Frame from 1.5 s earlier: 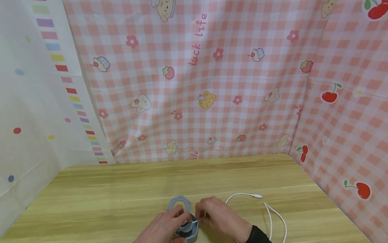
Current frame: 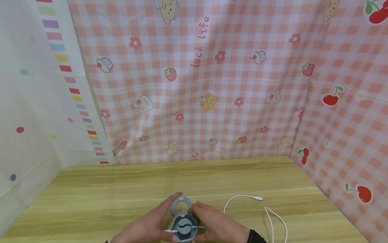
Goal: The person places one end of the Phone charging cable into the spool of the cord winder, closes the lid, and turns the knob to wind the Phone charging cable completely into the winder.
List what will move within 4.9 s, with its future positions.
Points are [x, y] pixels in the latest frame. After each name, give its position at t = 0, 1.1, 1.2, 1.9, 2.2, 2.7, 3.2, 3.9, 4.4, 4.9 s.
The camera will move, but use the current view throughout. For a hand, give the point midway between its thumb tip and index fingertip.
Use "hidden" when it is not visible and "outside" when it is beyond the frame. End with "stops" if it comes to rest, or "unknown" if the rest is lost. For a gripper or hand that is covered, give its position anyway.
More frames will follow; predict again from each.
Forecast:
gray hexagonal cord winder: [184, 225] [186, 221] [186, 219] [185, 205] [185, 208] [186, 208] [189, 208] [192, 207] [192, 207] [195, 203]
white phone charging cable: [267, 211] [271, 211] [271, 211] [271, 210] [271, 211] [271, 210] [272, 210] [274, 212] stops
left hand: [181, 208] [173, 197] [175, 198] [178, 187] [180, 196] [184, 198] [185, 196] [190, 207] [187, 201] [177, 197]
right hand: [187, 225] [188, 219] [189, 217] [193, 200] [189, 199] [185, 203] [185, 204] [185, 201] [185, 201] [190, 198]

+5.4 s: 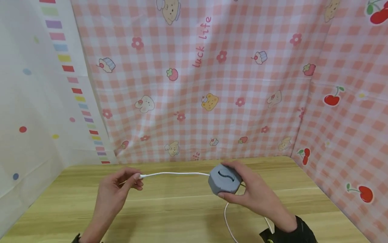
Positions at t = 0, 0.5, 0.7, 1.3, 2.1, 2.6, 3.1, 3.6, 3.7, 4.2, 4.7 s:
gray hexagonal cord winder: [224, 180] [219, 181] [216, 184] [214, 181] [219, 177] [223, 172] [227, 170] [219, 174] [221, 173] [204, 164] [203, 132]
white phone charging cable: [197, 173] [222, 210] [217, 212] [215, 210] [213, 212] [213, 210] [218, 209] [198, 174] [198, 173] [219, 202] [215, 157]
left hand: [143, 172] [166, 179] [182, 179] [192, 181] [199, 180] [187, 179] [186, 186] [189, 183] [187, 183] [199, 155] [200, 126]
right hand: [217, 177] [212, 179] [209, 180] [207, 178] [213, 173] [216, 168] [219, 167] [212, 171] [214, 170] [204, 156] [190, 155]

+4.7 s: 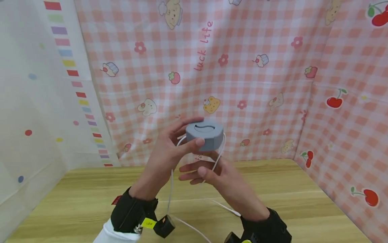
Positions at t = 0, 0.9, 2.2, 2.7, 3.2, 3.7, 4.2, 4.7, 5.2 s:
gray hexagonal cord winder: [205, 136] [204, 73] [183, 56] [183, 55] [183, 51] [186, 54] [190, 55] [189, 51] [203, 58]
white phone charging cable: [218, 161] [222, 147] [213, 139] [213, 140] [219, 140] [216, 142] [214, 142] [214, 142] [220, 143]
left hand: [202, 129] [200, 70] [177, 53] [176, 51] [177, 48] [180, 51] [185, 51] [183, 46] [198, 54]
right hand: [192, 158] [194, 209] [201, 228] [202, 229] [201, 233] [197, 235] [197, 237] [196, 238] [194, 223]

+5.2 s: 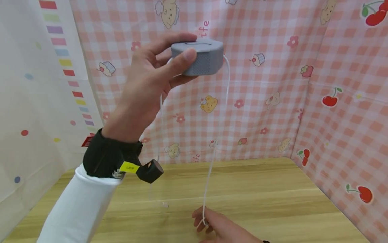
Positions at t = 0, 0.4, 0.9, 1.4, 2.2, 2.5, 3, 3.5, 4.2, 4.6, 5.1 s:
gray hexagonal cord winder: [199, 57] [219, 62] [226, 55] [199, 35] [198, 39] [201, 44] [208, 54] [209, 58] [207, 45] [205, 66] [201, 132]
white phone charging cable: [217, 142] [228, 146] [237, 146] [222, 136] [222, 136] [220, 136] [222, 142] [223, 143] [220, 142] [224, 152] [226, 181]
left hand: [193, 53] [210, 58] [216, 51] [191, 32] [192, 34] [196, 39] [205, 49] [206, 52] [200, 41] [200, 61] [196, 125]
right hand: [192, 222] [189, 210] [184, 217] [186, 225] [186, 229] [188, 229] [188, 234] [187, 239] outside [192, 233] [216, 192]

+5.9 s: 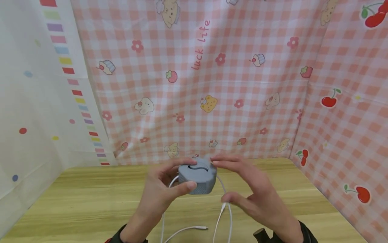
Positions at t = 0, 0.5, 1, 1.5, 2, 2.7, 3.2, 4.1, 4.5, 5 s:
gray hexagonal cord winder: [198, 175] [207, 183] [207, 188] [208, 188] [205, 192] [204, 194] [210, 201] [205, 202] [211, 206] [208, 205]
white phone charging cable: [223, 207] [223, 220] [225, 221] [225, 220] [218, 228] [209, 226] [213, 231] [206, 231] [205, 233] [209, 235]
left hand: [194, 170] [201, 172] [209, 186] [209, 184] [211, 187] [214, 190] [212, 193] [213, 194] stops
right hand: [215, 176] [210, 180] [211, 175] [212, 172] [204, 191] [212, 187] [211, 194] [208, 189] [211, 201] [207, 191]

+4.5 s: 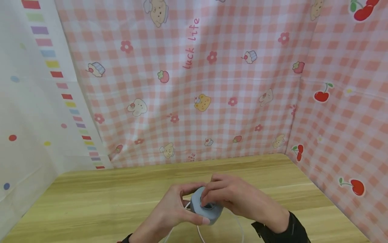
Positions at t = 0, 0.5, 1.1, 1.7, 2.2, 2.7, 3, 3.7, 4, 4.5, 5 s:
white phone charging cable: [200, 234] [205, 235] [184, 206] [180, 227] [182, 227] [183, 226] [181, 226] [181, 227] [181, 226] [182, 229] [177, 227]
right hand: [205, 201] [202, 191] [203, 202] [200, 192] [200, 199] [202, 198] [204, 204] [203, 207] [204, 205] [204, 194] [203, 201]

